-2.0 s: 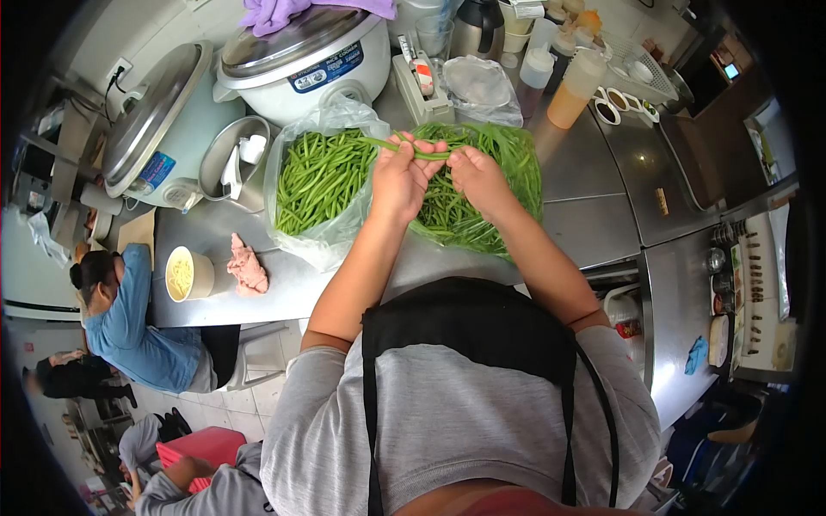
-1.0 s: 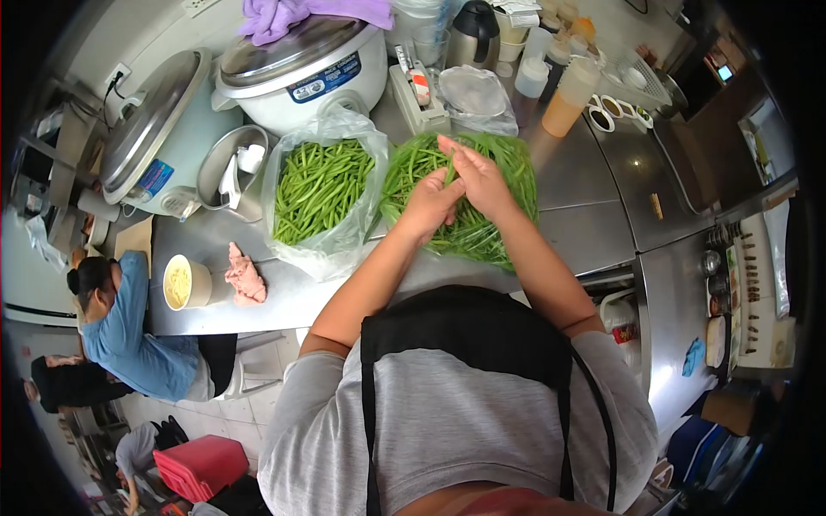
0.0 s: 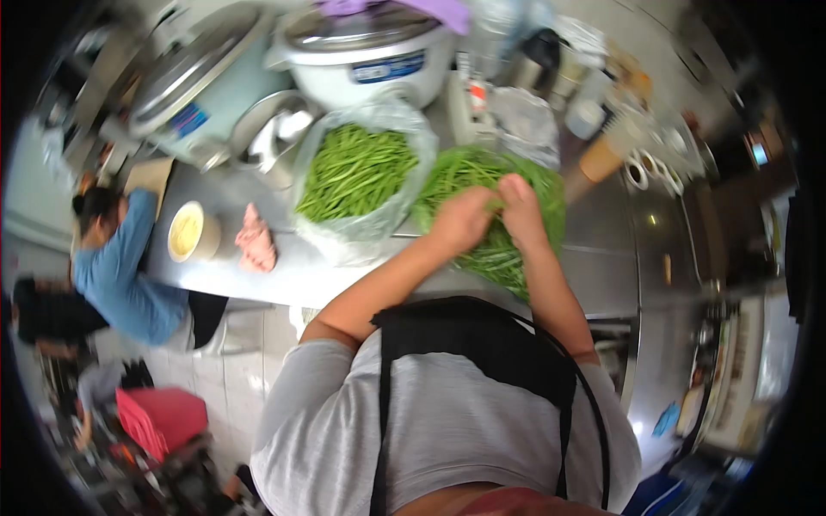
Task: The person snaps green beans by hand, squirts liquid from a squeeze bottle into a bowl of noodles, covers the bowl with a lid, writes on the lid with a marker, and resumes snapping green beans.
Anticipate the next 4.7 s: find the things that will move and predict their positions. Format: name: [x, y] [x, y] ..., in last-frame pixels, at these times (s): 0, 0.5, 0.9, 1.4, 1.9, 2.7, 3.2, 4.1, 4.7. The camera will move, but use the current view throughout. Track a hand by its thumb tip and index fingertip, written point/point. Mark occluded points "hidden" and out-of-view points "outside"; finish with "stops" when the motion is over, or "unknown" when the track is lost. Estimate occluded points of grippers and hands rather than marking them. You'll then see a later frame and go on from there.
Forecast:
paper bowl of noodles: [192, 232] [192, 232] [190, 234] [196, 219] [408, 180] [436, 185] [421, 169] [461, 167] [353, 234]
squeeze bottle of dark sauce: [580, 129] [580, 129] [580, 129] [573, 126] [529, 122] [547, 126] [586, 121] [559, 111] [586, 125]
left hand: [490, 209]/[493, 198] [328, 168]/[287, 144] [192, 241]/[198, 262] [191, 236]/[200, 223] [384, 187]/[369, 176] [410, 183]/[407, 177] [412, 172]/[417, 169] [449, 163]/[441, 158] [335, 218]/[336, 212]
right hand: [504, 180]/[499, 190] [538, 164]/[547, 157] [568, 131]/[606, 132] [560, 128]/[587, 118] [530, 131]/[509, 103] [531, 134]/[511, 115] [577, 128]/[600, 107] [553, 115]/[535, 96] [580, 139]/[607, 138]

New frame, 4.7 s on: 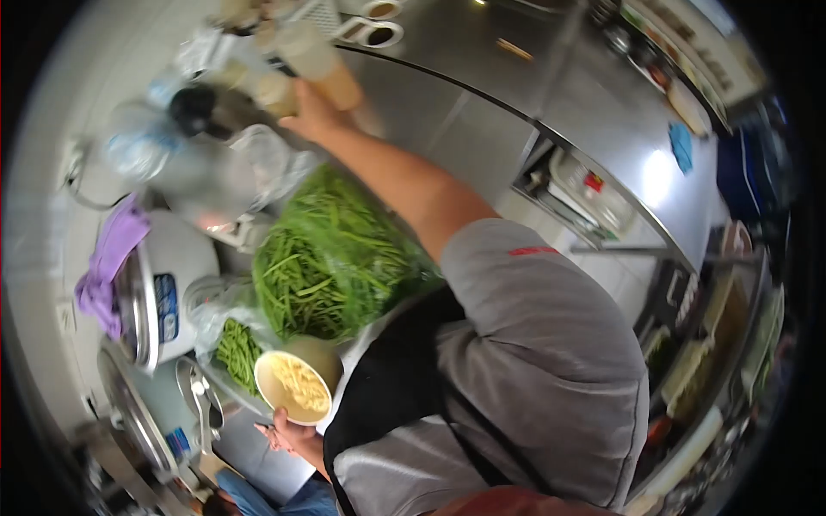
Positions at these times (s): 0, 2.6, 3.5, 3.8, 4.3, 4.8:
squeeze bottle of dark sauce: [279, 98] [294, 109] stops
left hand: [271, 408]/[273, 390] [314, 438]/[295, 430] [343, 431]/[315, 416] [351, 430]/[320, 411] [359, 434]/[322, 412] [309, 423]/[296, 405]
right hand: [284, 122]/[298, 80] [613, 133]/[617, 124] [612, 125]/[616, 122] [626, 123]/[629, 122] [637, 124]/[635, 124] [543, 189]/[543, 185]

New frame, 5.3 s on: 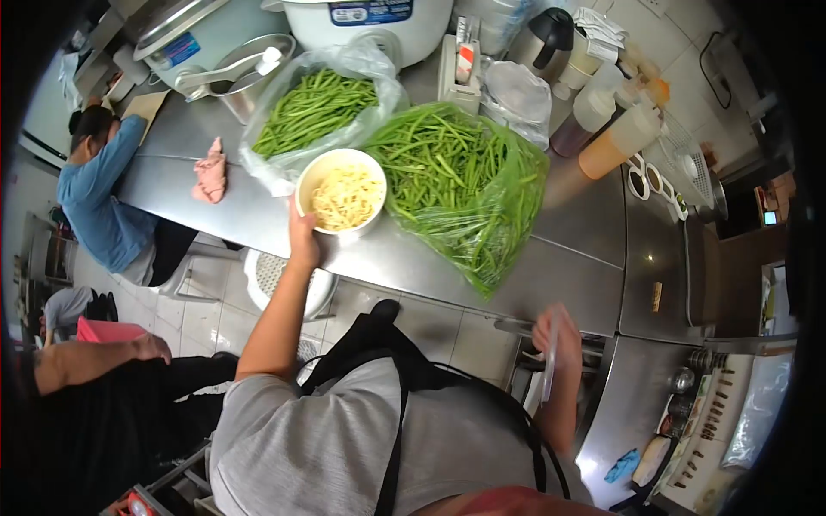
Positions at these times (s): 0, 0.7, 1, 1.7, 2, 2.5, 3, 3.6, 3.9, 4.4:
paper bowl of noodles: [341, 192] [321, 189] [318, 181] [329, 181] [340, 182] stops
clear plastic lid: [551, 357] [323, 189] [318, 180] [329, 180] [340, 181] stops
left hand: [309, 215]/[308, 184] [315, 208]/[303, 179] [313, 209]/[302, 176] [316, 164]/[332, 162] [293, 134]/[305, 144] [454, 109]/[453, 109] [452, 99]/[455, 103] [459, 94]/[444, 98] [447, 87]/[435, 85] [239, 110]/[247, 114]
right hand: [555, 312]/[546, 323] [358, 158]/[369, 155] [357, 158]/[362, 155] [364, 151]/[372, 154] [476, 81]/[480, 96] [467, 80]/[467, 95] [469, 58]/[464, 70] [470, 175]/[473, 186] [468, 182]/[469, 194] [363, 234]/[367, 235]

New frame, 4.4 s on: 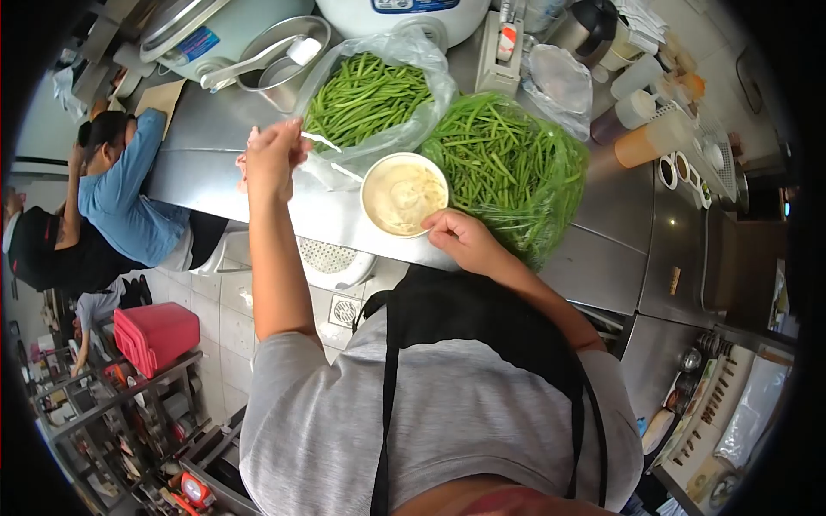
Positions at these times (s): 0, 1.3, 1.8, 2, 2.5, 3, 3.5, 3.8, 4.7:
paper bowl of noodles: [405, 195] [405, 195] [381, 212] [397, 209] [622, 230] [636, 228] [628, 227] stops
clear plastic lid: [405, 193] [405, 193] [382, 211] [398, 208] [624, 229] [638, 227] [629, 227] stops
strip of clear tape: [330, 155] [364, 215] [366, 218] hidden hidden hidden hidden hidden hidden
left hand: [295, 121]/[302, 122] [334, 208]/[325, 200] [343, 213]/[349, 204] [355, 211]/[357, 191] [587, 250]/[600, 223] [576, 258]/[575, 252] [580, 243]/[578, 241] [600, 245]/[599, 242] [507, 16]/[493, 2]
right hand: [433, 238]/[436, 238] [441, 231]/[442, 232] [418, 217]/[403, 208] [438, 222]/[442, 196] [648, 244]/[635, 227] [656, 237]/[667, 230] [639, 246]/[660, 228] [623, 260]/[640, 227] [613, 240]/[628, 219]

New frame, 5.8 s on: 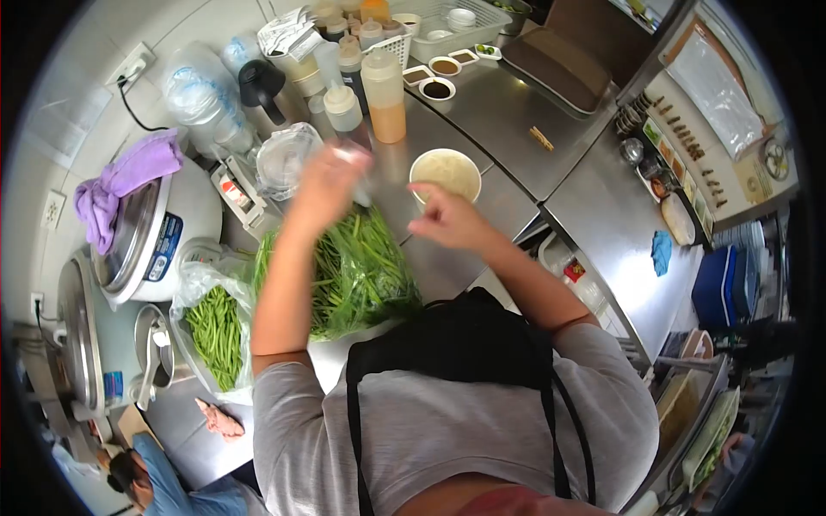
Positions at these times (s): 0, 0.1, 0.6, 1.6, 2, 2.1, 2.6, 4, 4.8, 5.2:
white marker with black cap: [354, 174] [415, 211] [464, 201] [477, 152] [497, 147] [511, 149] [502, 162] [460, 162] stops
left hand: [352, 157]/[348, 157] [419, 200]/[418, 198] [469, 246]/[464, 257] [426, 196]/[419, 205] stops
right hand: [419, 225]/[418, 197] [405, 240]/[400, 212] [443, 220]/[448, 227] [450, 147]/[440, 148] [481, 133]/[476, 125] [497, 134]/[489, 129] [491, 150]/[479, 146] [439, 177]/[444, 176] [445, 180]/[449, 180] [446, 179]/[451, 178]

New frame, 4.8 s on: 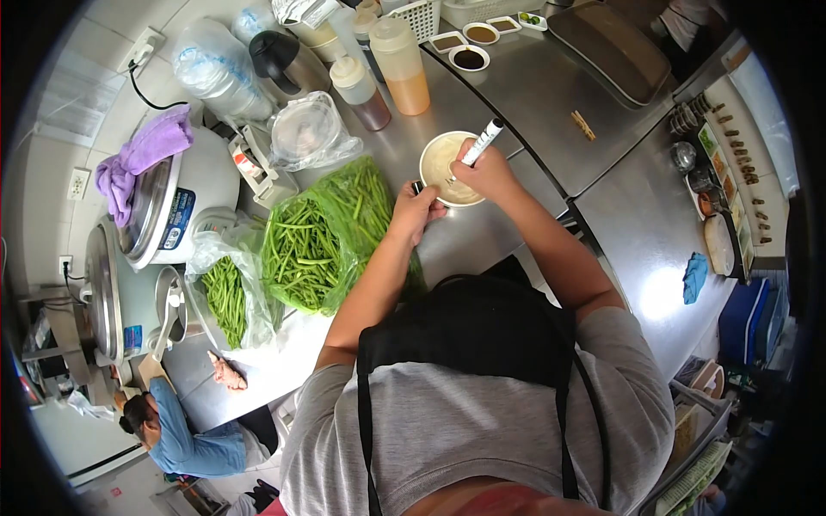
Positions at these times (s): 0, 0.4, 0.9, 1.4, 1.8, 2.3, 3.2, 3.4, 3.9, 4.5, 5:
paper bowl of noodles: [456, 169] [456, 170] [456, 170] [457, 169] [459, 169] [464, 163] [460, 169] [456, 189] [184, 364] [230, 381] [210, 367]
clear plastic lid: [456, 168] [456, 168] [456, 169] [457, 168] [459, 168] [464, 162] [461, 166] [459, 185] [182, 365] [229, 381] [208, 369]
white marker with black cap: [478, 148] [480, 147] [485, 145] [487, 141] [490, 144] [476, 161] [558, 143] [528, 146] [292, 164] [228, 128] hidden
left hand: [436, 186]/[430, 183] [436, 186]/[431, 184] [436, 187]/[431, 184] [437, 187]/[431, 184] [439, 188]/[432, 185] [450, 195]/[437, 187] [438, 163]/[417, 163] [429, 183]/[419, 190] [192, 388]/[192, 386] [224, 399]/[224, 403] [210, 387]/[210, 387]
right hand: [457, 166]/[462, 165] [458, 165]/[465, 164] [462, 161]/[469, 162] [465, 159]/[472, 159] [470, 156]/[476, 158] [445, 177]/[453, 177] [566, 124]/[563, 135] [540, 125]/[535, 133] [289, 163]/[291, 150] [219, 137]/[229, 127] [222, 170]/[230, 157]

